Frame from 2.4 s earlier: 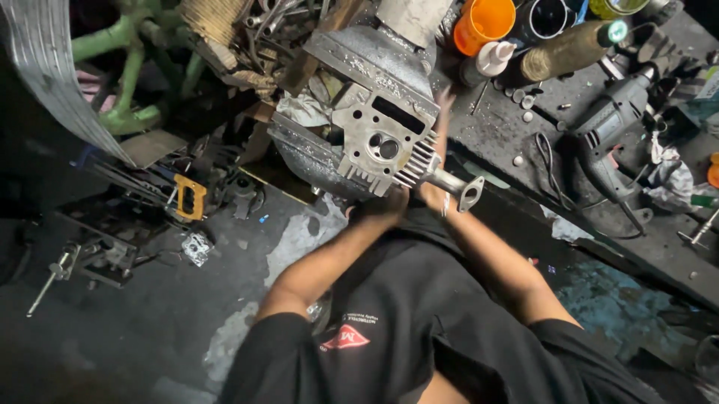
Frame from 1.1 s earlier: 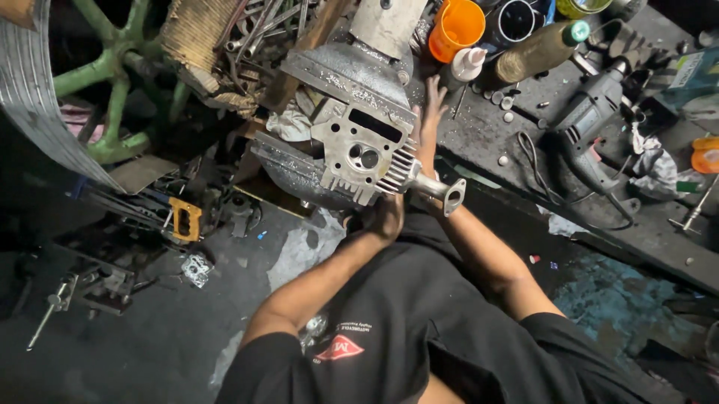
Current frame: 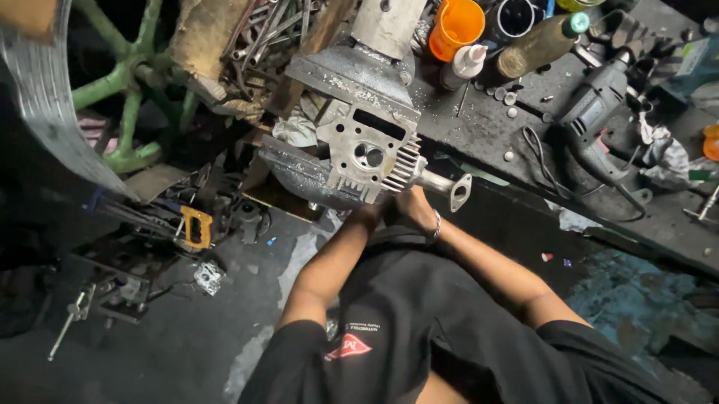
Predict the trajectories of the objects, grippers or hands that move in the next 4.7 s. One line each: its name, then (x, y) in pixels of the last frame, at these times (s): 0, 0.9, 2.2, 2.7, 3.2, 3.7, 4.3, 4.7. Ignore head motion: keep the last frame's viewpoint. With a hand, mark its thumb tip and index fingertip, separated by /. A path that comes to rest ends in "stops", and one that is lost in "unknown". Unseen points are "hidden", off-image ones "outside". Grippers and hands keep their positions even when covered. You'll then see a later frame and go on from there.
left hand: (389, 185)/(387, 175) (395, 190)/(393, 175) (390, 190)/(390, 184) (393, 187)/(389, 176) (394, 187)/(395, 180) (395, 184)/(395, 178) (407, 187)/(405, 182) (405, 183)/(405, 179)
right hand: (385, 182)/(385, 161) (389, 183)/(402, 157) (394, 176)/(388, 171) (395, 189)/(393, 181) (395, 171)/(406, 142) (390, 177)/(410, 140) (403, 130)/(430, 99) (408, 165)/(401, 157)

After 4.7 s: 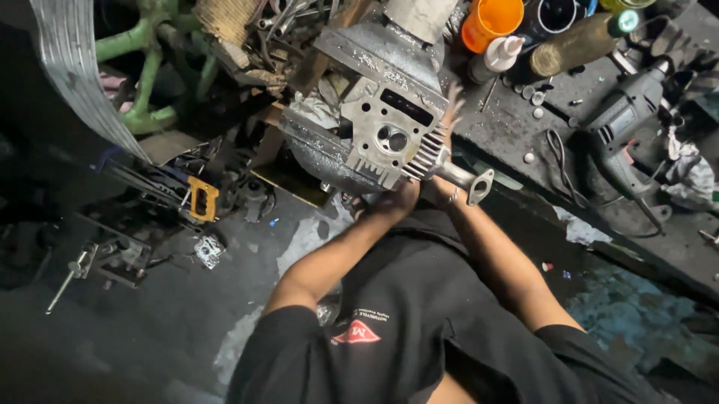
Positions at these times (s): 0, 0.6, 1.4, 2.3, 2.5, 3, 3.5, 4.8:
round dark engine valve: (398, 141) (399, 138) (379, 147) (389, 141) (395, 142) (389, 143) stops
left hand: (415, 171)/(415, 167) (417, 169)/(417, 165) (403, 178)/(402, 172) (407, 174)/(405, 168) (408, 176)/(407, 167) (399, 166)/(399, 155) (400, 173)/(400, 159) (400, 177)/(399, 164)
right hand: (421, 154)/(414, 144) (421, 155)/(413, 147) (406, 162)/(399, 154) (412, 157)/(406, 149) (412, 167)/(407, 157) (402, 176)/(398, 163) (412, 166)/(405, 153) (405, 167)/(404, 156)

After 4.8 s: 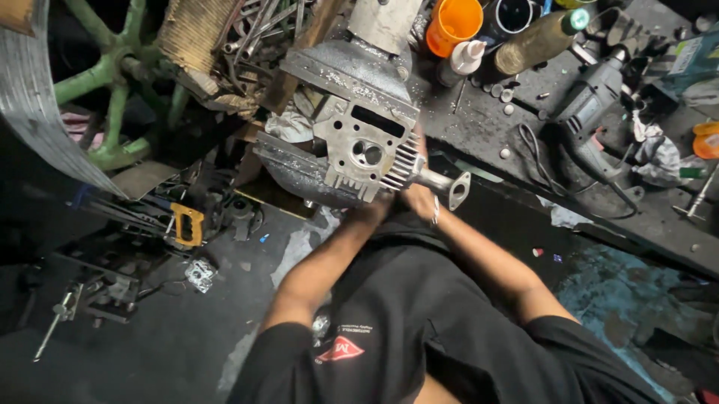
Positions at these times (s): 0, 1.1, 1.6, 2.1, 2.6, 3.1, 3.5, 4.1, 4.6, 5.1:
left hand: (389, 185)/(388, 172) (390, 182)/(385, 167) (390, 173)/(388, 166) (397, 186)/(394, 171) (374, 179)/(382, 171) (393, 192)/(391, 181) (386, 186)/(385, 174) (389, 180)/(388, 168) (385, 177)/(384, 165) (384, 176)/(383, 165)
right hand: (394, 174)/(392, 164) (391, 176)/(383, 163) (399, 175)/(389, 164) (398, 168)/(390, 159) (405, 161)/(397, 150) (402, 153)/(395, 142) (404, 162)/(396, 152) (399, 174)/(391, 164) (394, 178)/(389, 169) (388, 184)/(381, 173)

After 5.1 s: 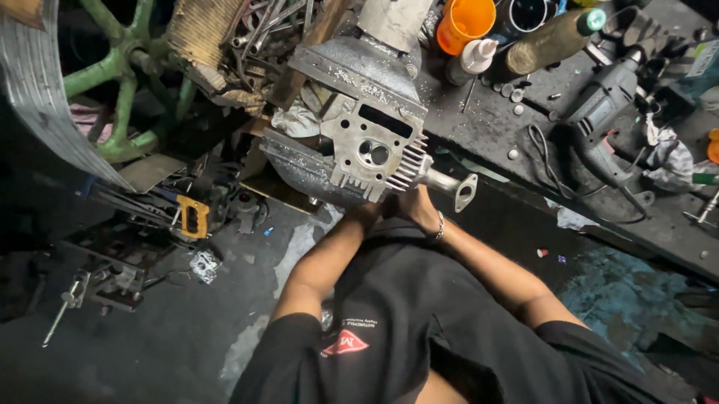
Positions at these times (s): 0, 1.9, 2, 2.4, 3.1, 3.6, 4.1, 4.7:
left hand: (388, 173)/(387, 163) (393, 174)/(404, 167) (393, 177)/(392, 168) (399, 173)/(398, 165) (403, 179)/(402, 169) (399, 182)/(399, 172) (391, 186)/(390, 177) (390, 181)/(388, 167)
right hand: (392, 182)/(385, 171) (409, 178)/(399, 168) (413, 164)/(404, 152) (411, 175)/(401, 162) (409, 164)/(407, 150) (406, 181)/(400, 169) (402, 188)/(393, 178) (393, 183)/(389, 164)

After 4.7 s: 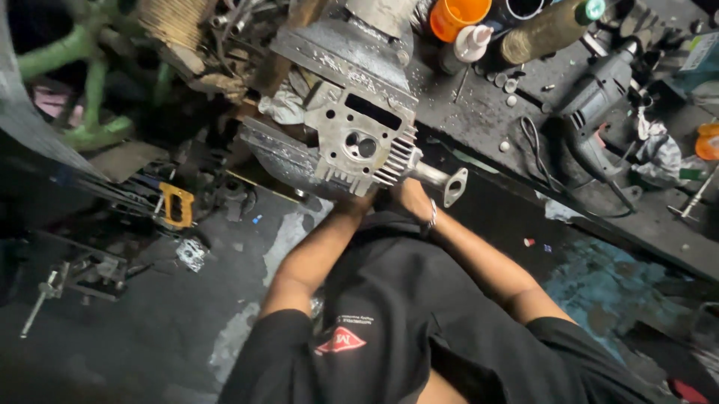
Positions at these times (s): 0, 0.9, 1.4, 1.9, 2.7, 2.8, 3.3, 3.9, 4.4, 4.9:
round dark engine valve: (366, 147) (364, 143) (363, 150) (365, 151) (369, 149) (373, 150) (383, 146) (391, 146) (381, 144) (371, 146)
left hand: (385, 174)/(384, 161) (382, 163)/(381, 152) (382, 163)/(383, 151) (388, 173)/(389, 160) (388, 178)/(389, 169) (384, 172)/(384, 164) (387, 168)/(386, 160) (405, 179)/(402, 170) (400, 174)/(399, 166) (397, 179)/(392, 168)
right hand: (388, 176)/(385, 156) (389, 164)/(385, 150) (380, 177)/(391, 147) (382, 175)/(376, 159) (398, 163)/(396, 149) (392, 178)/(388, 164) (399, 176)/(392, 163) (401, 169)/(395, 155) (397, 160)/(388, 149) (391, 160)/(382, 153)

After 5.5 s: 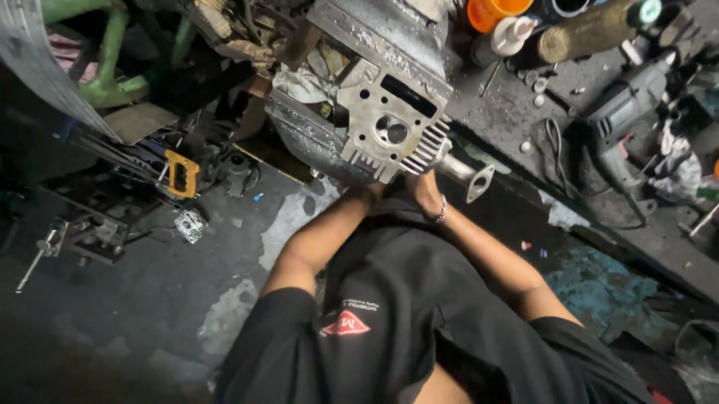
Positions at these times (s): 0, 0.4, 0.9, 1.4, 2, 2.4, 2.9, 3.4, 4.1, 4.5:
round dark engine valve: (397, 134) (385, 130) (380, 136) (380, 145) (375, 149) (383, 142) (398, 137) (397, 140) (391, 146) (388, 148)
left hand: (399, 159)/(399, 148) (399, 163)/(400, 155) (402, 166)/(399, 151) (400, 168)/(398, 153) (390, 171)/(390, 160) (388, 160)/(389, 150) (396, 157)/(397, 151) (399, 161)/(399, 152) (405, 174)/(404, 165) (412, 185)/(411, 175)
right hand: (410, 166)/(402, 155) (411, 150)/(402, 140) (403, 149)/(431, 112) (403, 167)/(393, 159) (394, 173)/(388, 164) (399, 173)/(391, 162) (407, 171)/(404, 156) (407, 171)/(400, 159) (409, 152)/(403, 141) (411, 160)/(406, 145)

